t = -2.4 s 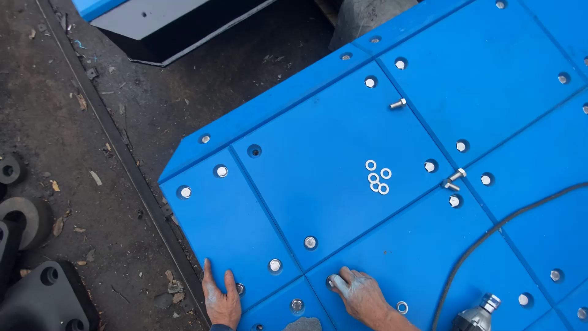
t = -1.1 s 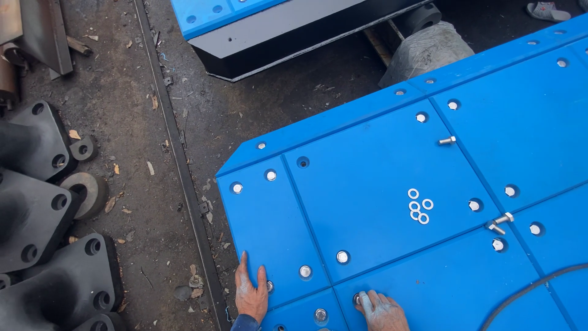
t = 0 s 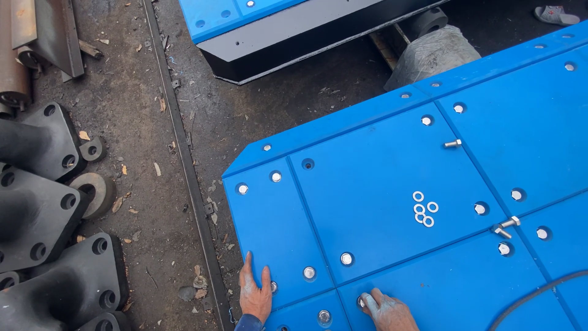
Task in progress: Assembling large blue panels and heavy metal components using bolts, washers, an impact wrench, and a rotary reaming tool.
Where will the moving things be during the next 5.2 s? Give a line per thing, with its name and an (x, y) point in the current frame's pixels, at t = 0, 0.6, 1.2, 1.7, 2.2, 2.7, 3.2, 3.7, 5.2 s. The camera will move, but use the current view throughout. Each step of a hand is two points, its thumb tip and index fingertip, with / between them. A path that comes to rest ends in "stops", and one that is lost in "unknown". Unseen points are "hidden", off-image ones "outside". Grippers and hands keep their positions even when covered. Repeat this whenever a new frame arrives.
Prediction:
cordless impact wrench: outside outside outside outside outside (384, 322) (384, 313) (381, 312) (393, 322)
left hand: (265, 267)/(246, 254) (267, 267)/(248, 253) (272, 268)/(258, 253) (274, 272)/(259, 257) (267, 264)/(251, 249) (267, 264)/(252, 249) (267, 265)/(252, 251) (268, 264)/(252, 250) (269, 273)/(249, 260)
right hand: (365, 308)/(367, 297) (364, 309)/(371, 297) outside outside outside outside outside/(405, 327) outside/(403, 327) outside/(398, 327)

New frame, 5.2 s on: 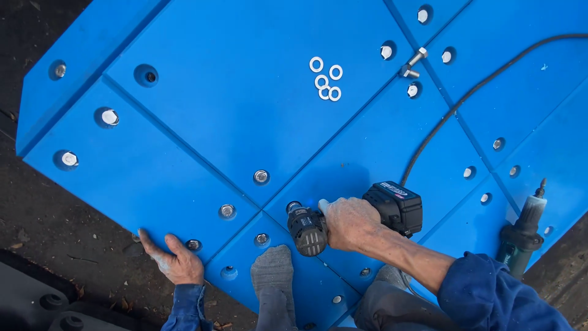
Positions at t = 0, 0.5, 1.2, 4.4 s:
cordless impact wrench: (322, 228) (322, 224) (329, 214) hidden
left hand: (169, 237)/(138, 232) (172, 236)/(142, 231) (176, 222)/(151, 219) (181, 279)/(180, 266)
right hand: (338, 229)/(329, 211) (341, 228)/(333, 211) (351, 224)/(338, 205) (359, 193)/(350, 172)

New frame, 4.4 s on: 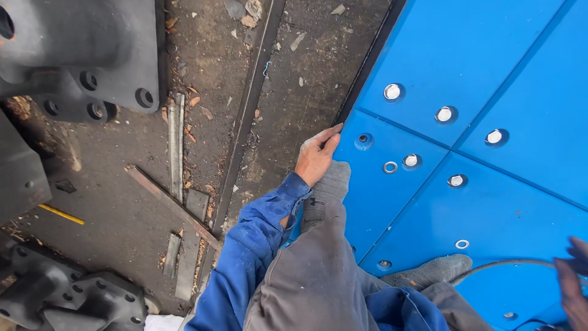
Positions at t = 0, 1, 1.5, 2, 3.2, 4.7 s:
silver hex bolt: hidden hidden hidden hidden outside (396, 148)
silver flat washer: (390, 167) (382, 172) (379, 170) hidden (374, 170) (379, 156)
left hand: (337, 136)/(340, 125) (337, 139)/(338, 128) (337, 138)/(337, 127) (331, 139)/(330, 127) (392, 172)/(396, 158) (388, 145)/(388, 142)
right hand: (554, 262)/(572, 242) (390, 176)/(392, 155) (392, 173)/(391, 156) (383, 171)/(383, 161) (585, 175)/outside (393, 157)/(401, 145)

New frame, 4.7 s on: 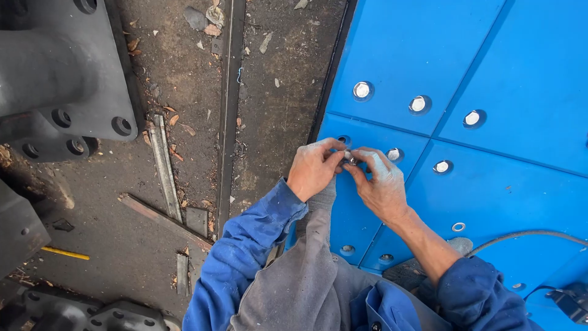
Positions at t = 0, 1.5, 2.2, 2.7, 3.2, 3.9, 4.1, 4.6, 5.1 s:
silver hex bolt: (349, 157) (340, 141) (340, 142) (340, 145) (339, 141) (330, 141) (334, 142) (333, 140) (329, 140)
left hand: (341, 154)/(343, 149) (320, 141)/(315, 127) (320, 140)/(315, 127) (320, 139)/(315, 127) (321, 137)/(315, 124) (341, 150)/(328, 140) (341, 147)/(333, 139) (334, 152)/(340, 141) (335, 150)/(324, 140)
right hand: (346, 168)/(352, 155) (343, 155)/(336, 143) (332, 148)/(345, 142) (343, 151)/(341, 139) (337, 151)/(342, 138) (501, 201)/(511, 184) (500, 225)/(510, 212) (503, 224)/(515, 210) (496, 225)/(505, 212)

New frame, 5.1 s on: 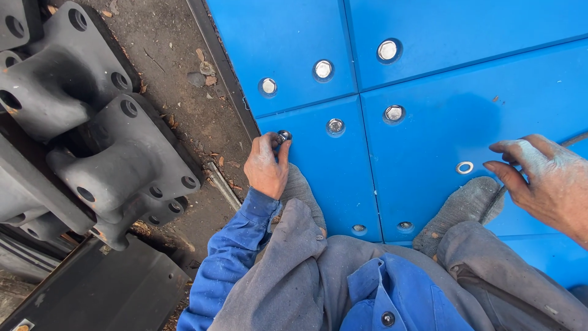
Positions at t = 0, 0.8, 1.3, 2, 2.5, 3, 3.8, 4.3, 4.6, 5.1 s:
green Makita rotary reaming tool: hidden hidden (585, 313) outside (586, 314) outside (186, 214) (188, 223) (204, 223) (202, 220)
silver hex bolt: (284, 136) (289, 113) (283, 100) stops
left hand: (289, 143)/(274, 137) (286, 119)/(279, 115) (297, 139)/(292, 136) (302, 138)/(293, 136) (315, 121)/(305, 122) (350, 158)/(346, 133) (123, 271)/(92, 239) (126, 288)/(90, 246) (143, 277)/(112, 242) (159, 266)/(129, 234)

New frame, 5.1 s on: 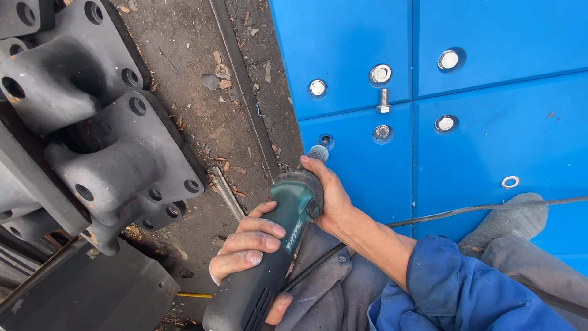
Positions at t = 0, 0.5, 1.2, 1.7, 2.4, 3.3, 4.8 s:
left hand: (292, 294)/(256, 255) (300, 280)/(263, 246) (309, 279)/(269, 249) (314, 279)/(278, 244) (320, 282)/(287, 245) (319, 277)/(281, 249) (301, 275)/(260, 242)

